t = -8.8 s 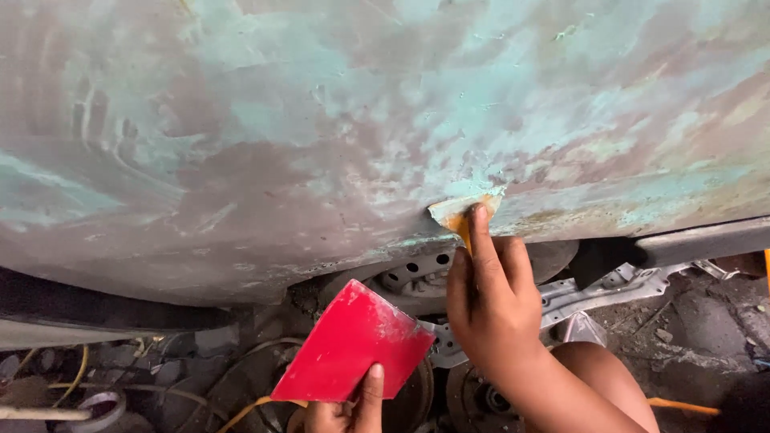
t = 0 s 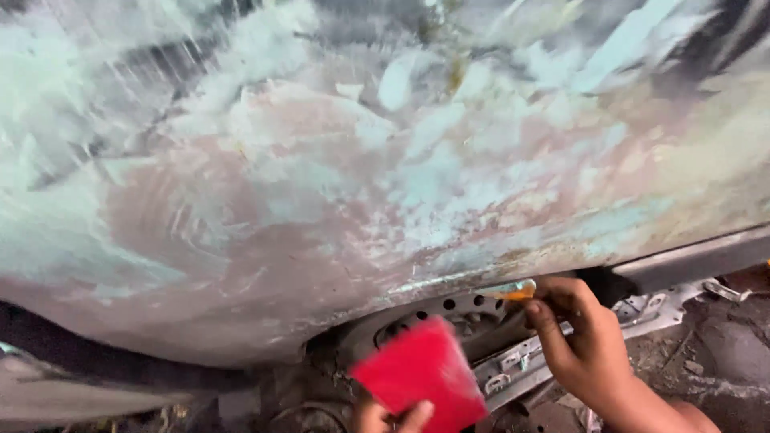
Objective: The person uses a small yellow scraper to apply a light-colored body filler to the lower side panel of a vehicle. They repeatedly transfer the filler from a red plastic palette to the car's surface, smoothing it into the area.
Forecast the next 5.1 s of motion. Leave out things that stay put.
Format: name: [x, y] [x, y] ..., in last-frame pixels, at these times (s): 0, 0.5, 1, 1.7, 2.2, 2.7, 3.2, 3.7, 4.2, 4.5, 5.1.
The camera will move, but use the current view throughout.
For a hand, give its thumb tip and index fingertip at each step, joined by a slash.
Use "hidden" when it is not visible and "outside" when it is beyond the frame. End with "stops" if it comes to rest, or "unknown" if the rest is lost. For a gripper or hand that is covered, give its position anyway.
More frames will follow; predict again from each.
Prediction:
small yellow scraper: [515, 292] [471, 339] [470, 333] [464, 335] [452, 353] [462, 356] [456, 367] [455, 345] [448, 344] [461, 342] [449, 340]
red plastic palette: [420, 375] [373, 379] [377, 387] [350, 372] [347, 386] [357, 375] [353, 373] [349, 361] [385, 372] [378, 364] [356, 373]
left hand: [427, 401]/[417, 382] [401, 383]/[386, 370] [408, 386]/[403, 376] [373, 381]/[364, 366] [375, 387]/[367, 373] [380, 387]/[370, 372] [377, 389]/[364, 370] [363, 382]/[347, 359] [401, 399]/[387, 379] [384, 387]/[372, 370] [373, 396]/[358, 377]
right hand: [535, 308]/[538, 291] [495, 345]/[485, 332] [495, 337]/[485, 330] [490, 348]/[474, 327] [475, 367]/[457, 351] [488, 370]/[471, 351] [493, 377]/[471, 372] [476, 360]/[466, 346] [473, 365]/[466, 351] [481, 361]/[477, 338] [472, 357]/[465, 345]

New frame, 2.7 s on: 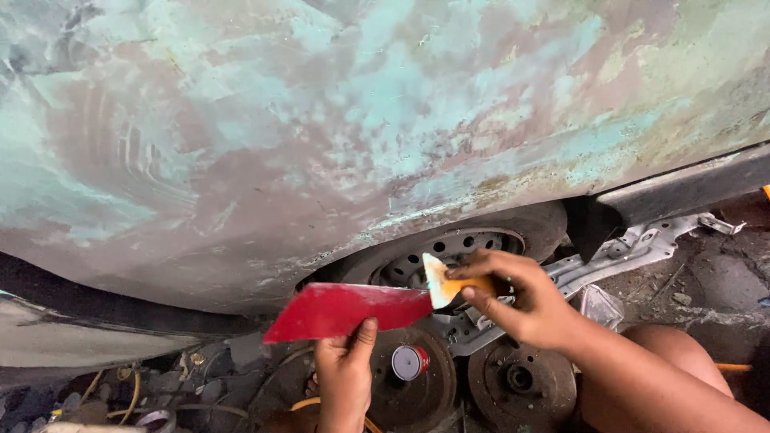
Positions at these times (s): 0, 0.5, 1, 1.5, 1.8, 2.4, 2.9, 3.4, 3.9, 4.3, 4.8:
small yellow scraper: [444, 284] [441, 295] [437, 274] [430, 272] [442, 270] [433, 271] [433, 263] [435, 270] [431, 274] [430, 294] [438, 274]
red plastic palette: [349, 310] [345, 308] [340, 297] [376, 307] [368, 299] [347, 308] [394, 323] [359, 304] [352, 309] [373, 311] [351, 306]
left hand: [372, 320]/[362, 308] [369, 322]/[356, 306] [354, 314]/[338, 296] [391, 329]/[379, 313] [374, 318]/[363, 305] [364, 327]/[350, 312] [409, 346]/[396, 329] [373, 323]/[353, 303] [366, 326]/[351, 310] [380, 329]/[359, 306] [357, 326]/[328, 304]
right hand: [469, 295]/[453, 279] [475, 302]/[454, 300] [458, 286]/[447, 274] [454, 290]/[447, 277] [461, 286]/[457, 265] [456, 286]/[448, 274] [458, 285]/[452, 276] [457, 287]/[449, 272] [451, 294]/[450, 276] [449, 305]/[440, 296] [461, 289]/[458, 259]

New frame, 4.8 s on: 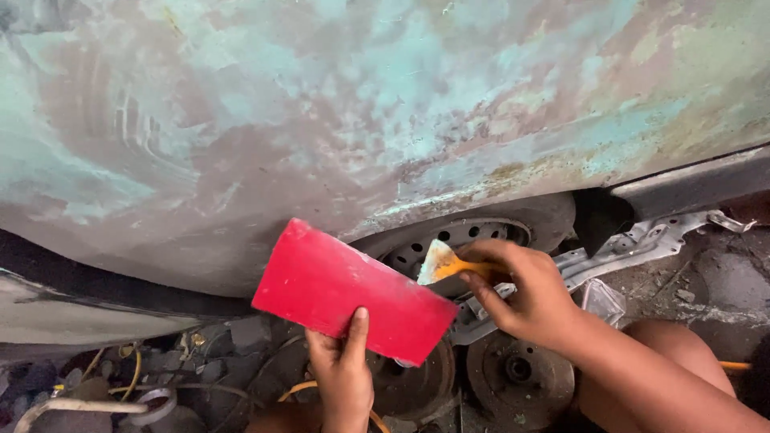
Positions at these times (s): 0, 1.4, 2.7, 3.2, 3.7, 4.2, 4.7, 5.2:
small yellow scraper: [444, 265] [435, 271] [437, 300] [444, 281] [438, 271] [473, 225] [433, 164] [440, 171]
red plastic palette: [353, 293] [321, 312] [356, 308] [354, 298] [352, 296] [396, 297] [371, 273] [359, 274]
left hand: [359, 314]/[330, 291] [347, 323]/[318, 305] [366, 328]/[338, 301] [364, 320]/[331, 292] [365, 318]/[340, 293] [406, 317]/[394, 304] [385, 293]/[373, 281] [373, 293]/[358, 277]
right hand: [466, 281]/[465, 250] [459, 283]/[452, 268] [458, 299]/[447, 296] [464, 294]/[456, 278] [460, 290]/[454, 271] [482, 249]/[479, 230] [460, 193]/[439, 166] [460, 202]/[448, 172]

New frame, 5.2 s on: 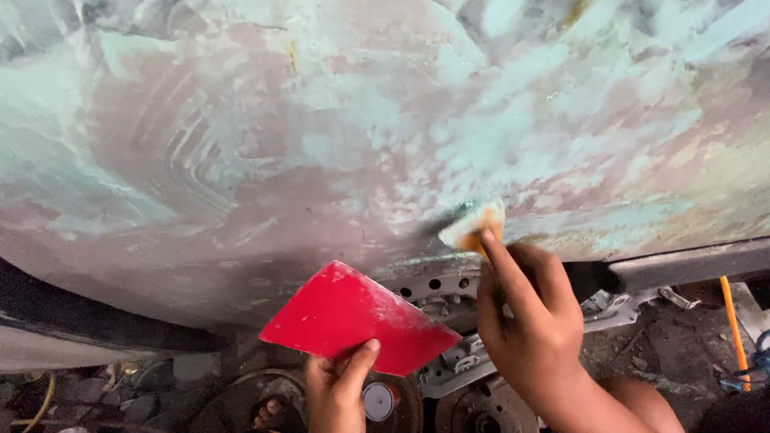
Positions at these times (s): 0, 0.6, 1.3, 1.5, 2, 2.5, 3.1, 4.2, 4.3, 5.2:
small yellow scraper: [478, 232] [486, 233] [478, 215] [470, 226] [458, 227] [474, 218] [482, 221] [454, 234] [445, 227] [474, 234]
red plastic palette: [357, 321] [355, 331] [345, 331] [345, 331] [346, 327] [349, 331] [354, 329] [343, 331] [345, 331] [340, 335]
left hand: [372, 344]/[355, 323] [369, 352]/[349, 333] [359, 354]/[338, 338] [357, 352]/[332, 333] [358, 349]/[335, 336] [361, 354]/[338, 333] [365, 351]/[342, 331] [354, 352]/[335, 341] [357, 353]/[336, 337] [352, 358]/[330, 339]
right hand: [492, 265]/[490, 236] [487, 282]/[498, 241] [477, 268]/[485, 224] [471, 279]/[475, 231] [461, 275]/[462, 233] [477, 263]/[480, 225] [484, 265]/[485, 229] [458, 276]/[464, 240] [447, 261]/[452, 233] [470, 266]/[480, 238]

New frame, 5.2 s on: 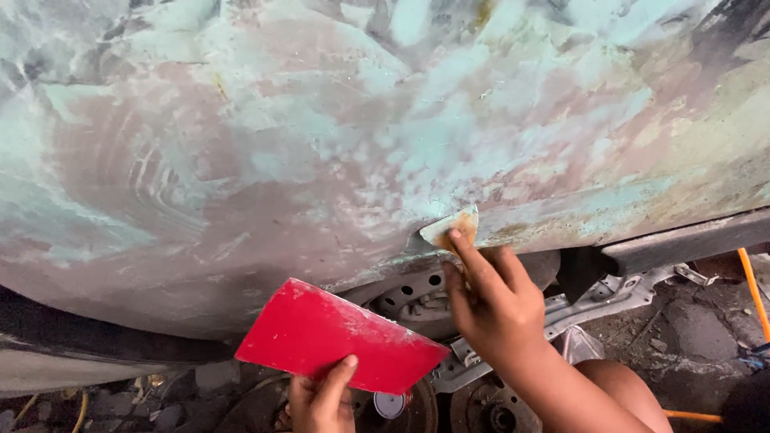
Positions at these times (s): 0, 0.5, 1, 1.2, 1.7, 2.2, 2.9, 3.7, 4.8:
small yellow scraper: [454, 232] [450, 230] [448, 227] [446, 226] [444, 219] [442, 213] [511, 245] [449, 223] [429, 222]
red plastic palette: [339, 338] [342, 339] [341, 340] [341, 341] [343, 341] [344, 341] [366, 323] [355, 330] [350, 327]
left hand: [351, 360]/[330, 342] [355, 361]/[330, 338] [354, 363]/[332, 341] [355, 363]/[332, 338] [355, 361]/[334, 344] [356, 365]/[334, 345] [379, 342]/[359, 331] [369, 348]/[343, 326] [363, 346]/[341, 326]
right hand: [453, 264]/[458, 235] [456, 257]/[455, 231] [453, 257]/[453, 226] [454, 256]/[452, 226] [452, 252]/[450, 219] [450, 245]/[447, 215] [528, 265]/[518, 235] [466, 238]/[475, 223] [454, 230]/[445, 222]

